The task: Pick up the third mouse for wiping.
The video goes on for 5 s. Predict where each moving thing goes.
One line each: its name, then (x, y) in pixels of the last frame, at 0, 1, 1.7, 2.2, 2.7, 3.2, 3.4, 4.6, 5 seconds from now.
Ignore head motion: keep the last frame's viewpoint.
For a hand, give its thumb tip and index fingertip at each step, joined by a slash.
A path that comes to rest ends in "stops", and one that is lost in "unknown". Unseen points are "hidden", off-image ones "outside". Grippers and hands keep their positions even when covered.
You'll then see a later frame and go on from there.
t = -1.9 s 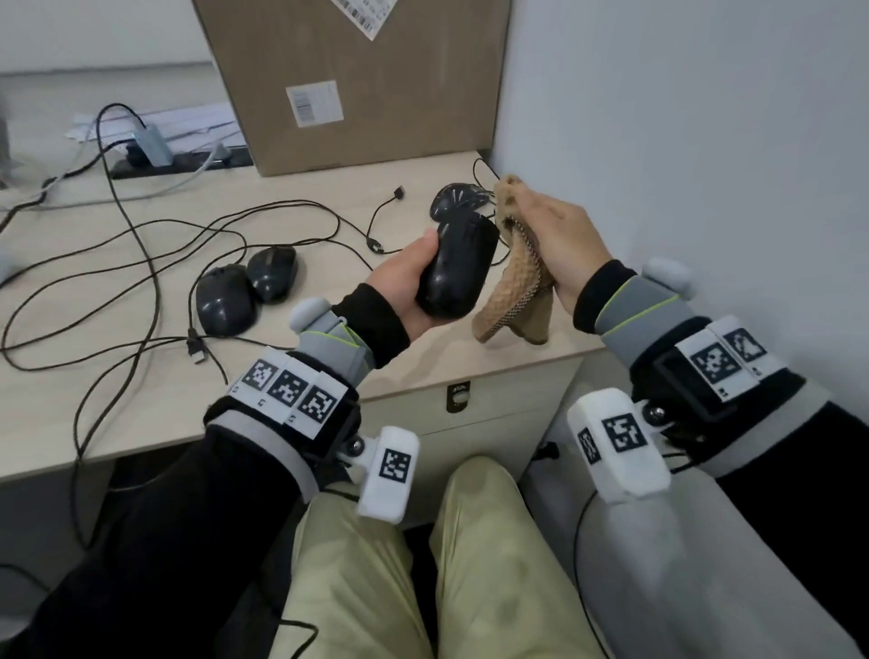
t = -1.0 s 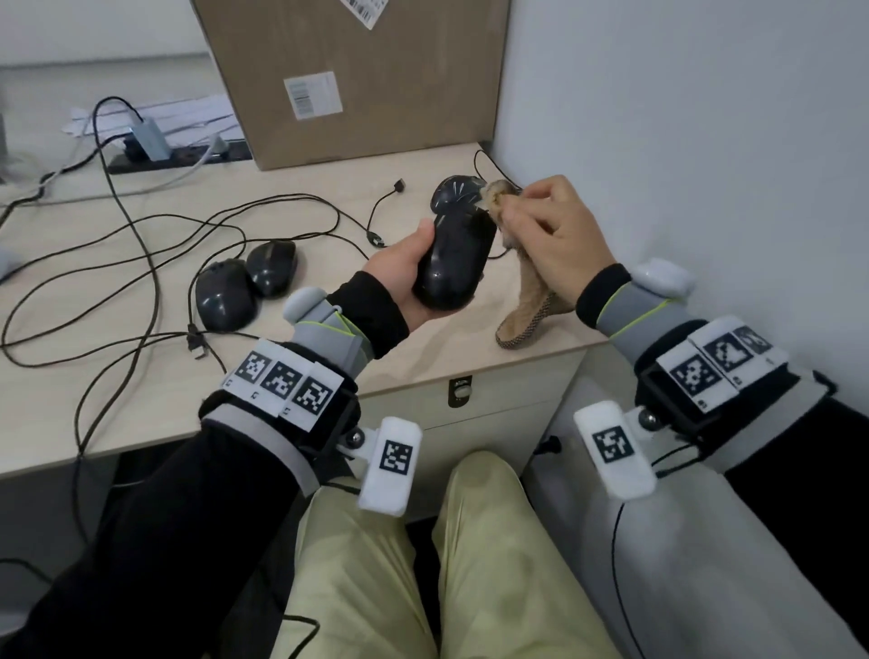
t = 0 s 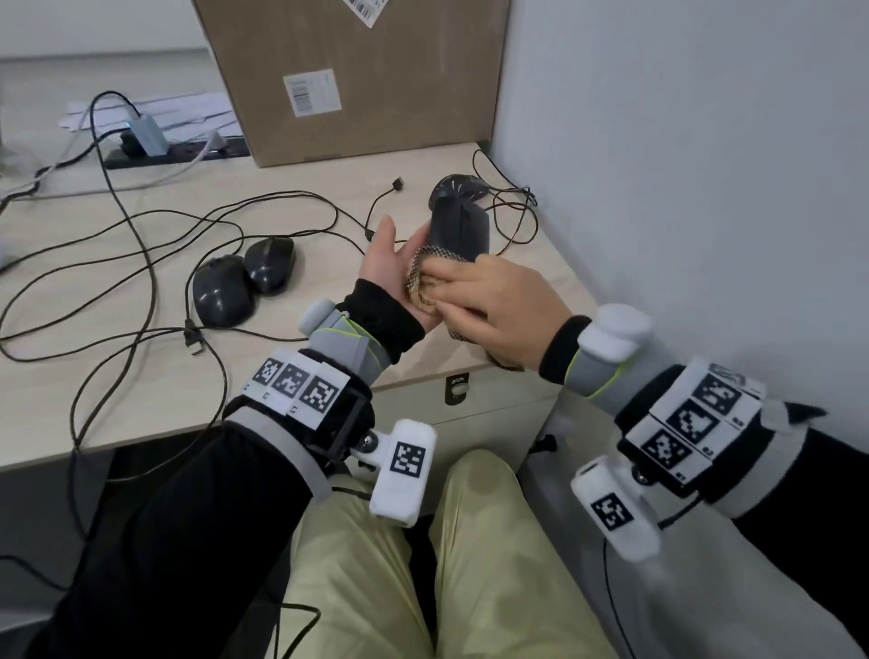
black wired mouse: (456, 238) (466, 235) (470, 254) (458, 256) (440, 275) (423, 276) (410, 223) (458, 273) (437, 248)
tan cleaning cloth: (426, 276) (496, 276) (499, 291) (493, 297) (474, 287) (463, 290) (423, 287) (476, 311) (545, 230)
left hand: (387, 219)/(459, 220) (466, 228)/(463, 222) (459, 231)/(479, 235) (450, 226)/(470, 238) (408, 217)/(476, 232) (387, 215)/(454, 229) (364, 217)/(445, 245) (437, 203)/(479, 210) (438, 188)/(473, 216)
right hand: (440, 295)/(426, 301) (443, 267)/(477, 205) (491, 231)/(481, 206) (481, 235)/(466, 221) (452, 237)/(448, 205) (446, 239)/(440, 211) (408, 307)/(390, 271) (448, 212)/(455, 197) (600, 127)/(552, 144)

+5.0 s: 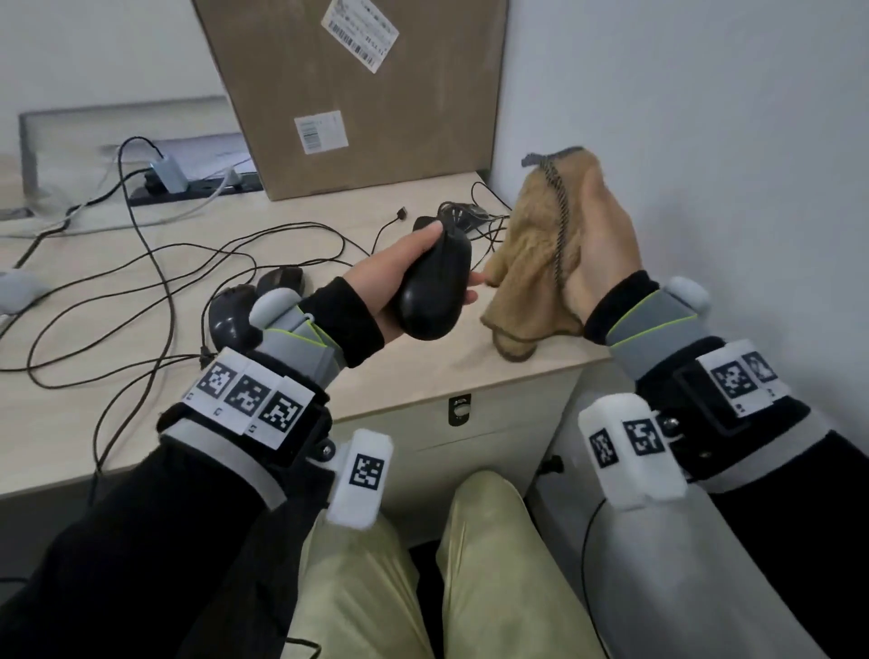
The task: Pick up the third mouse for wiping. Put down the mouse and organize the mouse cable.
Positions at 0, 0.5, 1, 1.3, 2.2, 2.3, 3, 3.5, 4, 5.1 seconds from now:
black wired mouse: (433, 280) hidden (311, 135) (250, 182) (401, 344) (399, 331) stops
tan cleaning cloth: (538, 258) (482, 272) (534, 236) (623, 157) (550, 235) (545, 238) (632, 146) (591, 81) (573, 94) (596, 146)
left hand: (436, 224)/(469, 248) (431, 159)/(478, 196) (340, 163)/(384, 193) (267, 171)/(304, 201) (386, 291)/(377, 296) (397, 270)/(401, 273) (334, 116)/(345, 108) outside/(471, 116) (397, 27)/(417, 106) outside
right hand: (583, 166)/(542, 180) (461, 159)/(438, 202) (517, 117)/(509, 159) (598, 20)/(581, 74) (479, 94)/(480, 143) (469, 102)/(474, 156) outside/(596, 79) outside outside (496, 22)/(542, 69)

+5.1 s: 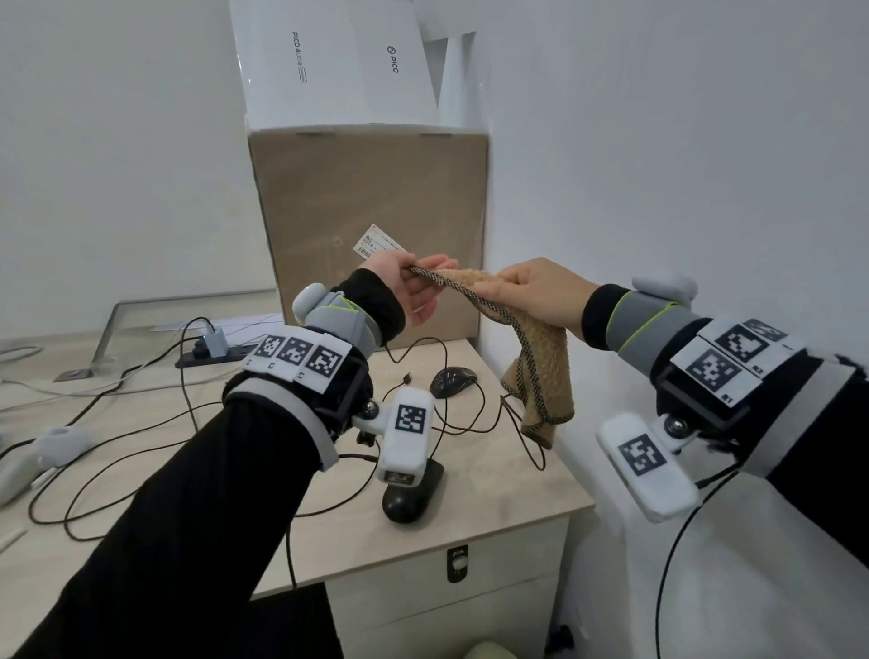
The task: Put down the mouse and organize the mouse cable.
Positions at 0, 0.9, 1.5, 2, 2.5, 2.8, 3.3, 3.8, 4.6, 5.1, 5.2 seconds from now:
tan cleaning cloth: (538, 353) (526, 360) (561, 370) (518, 387) (518, 390) (532, 394) (519, 383) (526, 396) (526, 404) (531, 404) (540, 403)
left hand: (415, 265)/(446, 259) (455, 264)/(476, 279) (320, 300)/(355, 296) (422, 297)/(452, 299) (408, 301)/(440, 296) (363, 299)/(388, 288) (406, 302)/(432, 355) (431, 321)/(456, 351) (409, 327)/(422, 341) (393, 321)/(406, 325) (351, 323)/(362, 321)
right hand: (470, 287)/(499, 311) (455, 285)/(487, 311) (504, 307)/(539, 328) (456, 333)/(485, 354) (468, 334)/(506, 353) (491, 346)/(517, 372) (486, 301)/(489, 328) (469, 327)/(472, 345) (484, 334)/(498, 361) (487, 344)/(520, 362) (502, 343)/(524, 365)

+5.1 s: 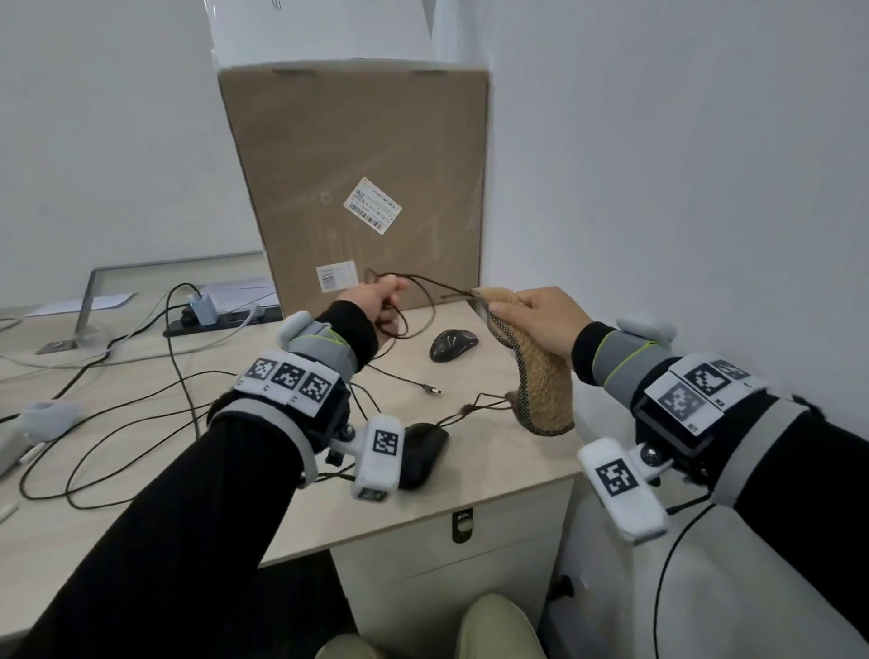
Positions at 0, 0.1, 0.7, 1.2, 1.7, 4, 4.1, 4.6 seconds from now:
black wired mouse: (421, 455) (421, 455) (421, 455) (421, 455) (421, 455) (387, 418) (385, 414) (388, 409)
tan cleaning cloth: (540, 367) (549, 365) (504, 379) (538, 399) (534, 426) (518, 359) (514, 360) (480, 360)
left hand: (390, 282)/(404, 285) (344, 285)/(357, 282) (448, 293)/(449, 323) (365, 296)/(364, 293) (320, 318)/(327, 302) (407, 390)/(380, 408) (400, 380)/(373, 392) (373, 331)/(365, 351)
right hand: (492, 304)/(529, 322) (508, 303)/(532, 326) (459, 314)/(457, 328) (482, 350)/(507, 366) (485, 369)/(507, 386) (508, 308)/(513, 314) (503, 308)/(503, 319) (476, 307)/(462, 310)

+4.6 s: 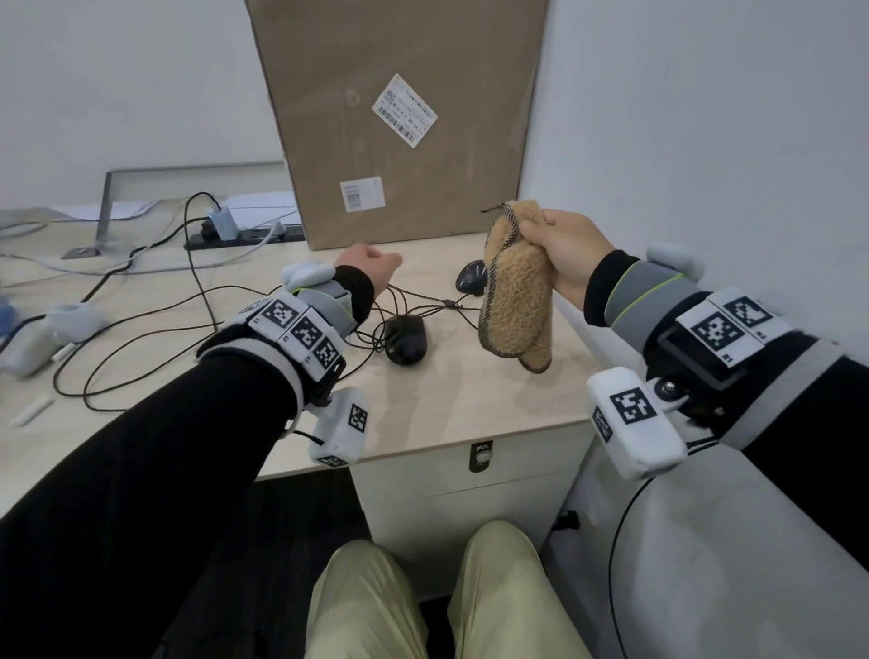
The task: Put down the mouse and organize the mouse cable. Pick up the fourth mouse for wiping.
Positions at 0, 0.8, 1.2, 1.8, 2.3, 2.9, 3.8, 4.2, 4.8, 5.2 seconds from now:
tan cleaning cloth: (517, 289) (507, 232) (547, 216) (536, 221) (532, 185) (528, 282) (482, 306) (504, 308) (488, 337) (485, 336)
glossy black patterned mouse: (471, 277) (471, 277) (471, 277) (493, 272) (482, 202) (494, 303) (459, 305) (475, 328) (463, 340) (460, 346)
left hand: (401, 252)/(392, 273) (504, 196)/(513, 192) (492, 238)/(476, 234) (499, 267)/(481, 262) (490, 176)/(495, 196) (484, 281)/(501, 288) (455, 273)/(485, 284) (464, 296)/(488, 304) (453, 304)/(492, 313) (453, 311)/(483, 317)
right hand: (520, 229)/(504, 231) (501, 237)/(505, 213) (544, 211)/(547, 210) (534, 211)/(531, 211) (539, 171)/(539, 163) (524, 267)/(522, 283) (483, 315)/(467, 288) (499, 277)/(501, 297) (489, 314)/(476, 298) (483, 311)/(480, 325)

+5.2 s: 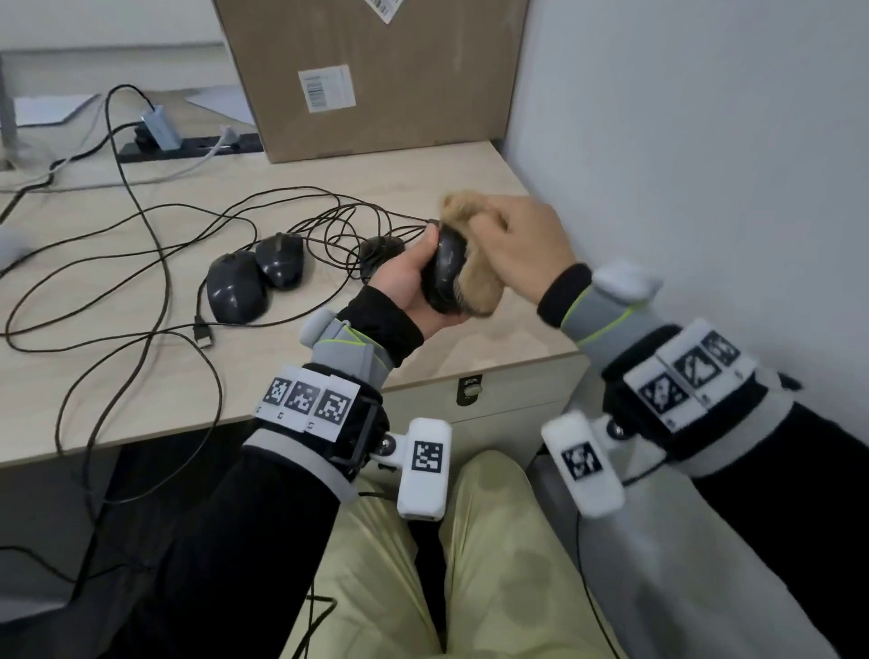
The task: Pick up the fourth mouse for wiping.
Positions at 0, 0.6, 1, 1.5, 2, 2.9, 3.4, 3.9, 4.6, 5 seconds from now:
tan cleaning cloth: (474, 254) (512, 200) (509, 251) (495, 270) (487, 272) (505, 306) (508, 257) (532, 249) (524, 228) (508, 279)
glossy black patterned mouse: (444, 268) (442, 242) (459, 268) (450, 269) (451, 266) (435, 241) (474, 237) (497, 265) (522, 279) (486, 242)
left hand: (435, 224)/(472, 231) (410, 216)/(452, 224) (438, 238)/(475, 253) (431, 239)/(467, 250) (439, 237)/(477, 247) (416, 225)/(452, 223) (478, 215)/(508, 229) (486, 250)/(507, 253) (494, 243)/(526, 257) (456, 236)/(526, 257)
right hand: (471, 222)/(467, 241) (519, 186)/(492, 170) (498, 208)/(485, 217) (483, 226)/(469, 222) (476, 237)/(462, 221) (496, 281)/(477, 275) (502, 262)/(499, 221) (516, 216)/(502, 208) (522, 226)/(507, 213) (499, 323)/(475, 298)

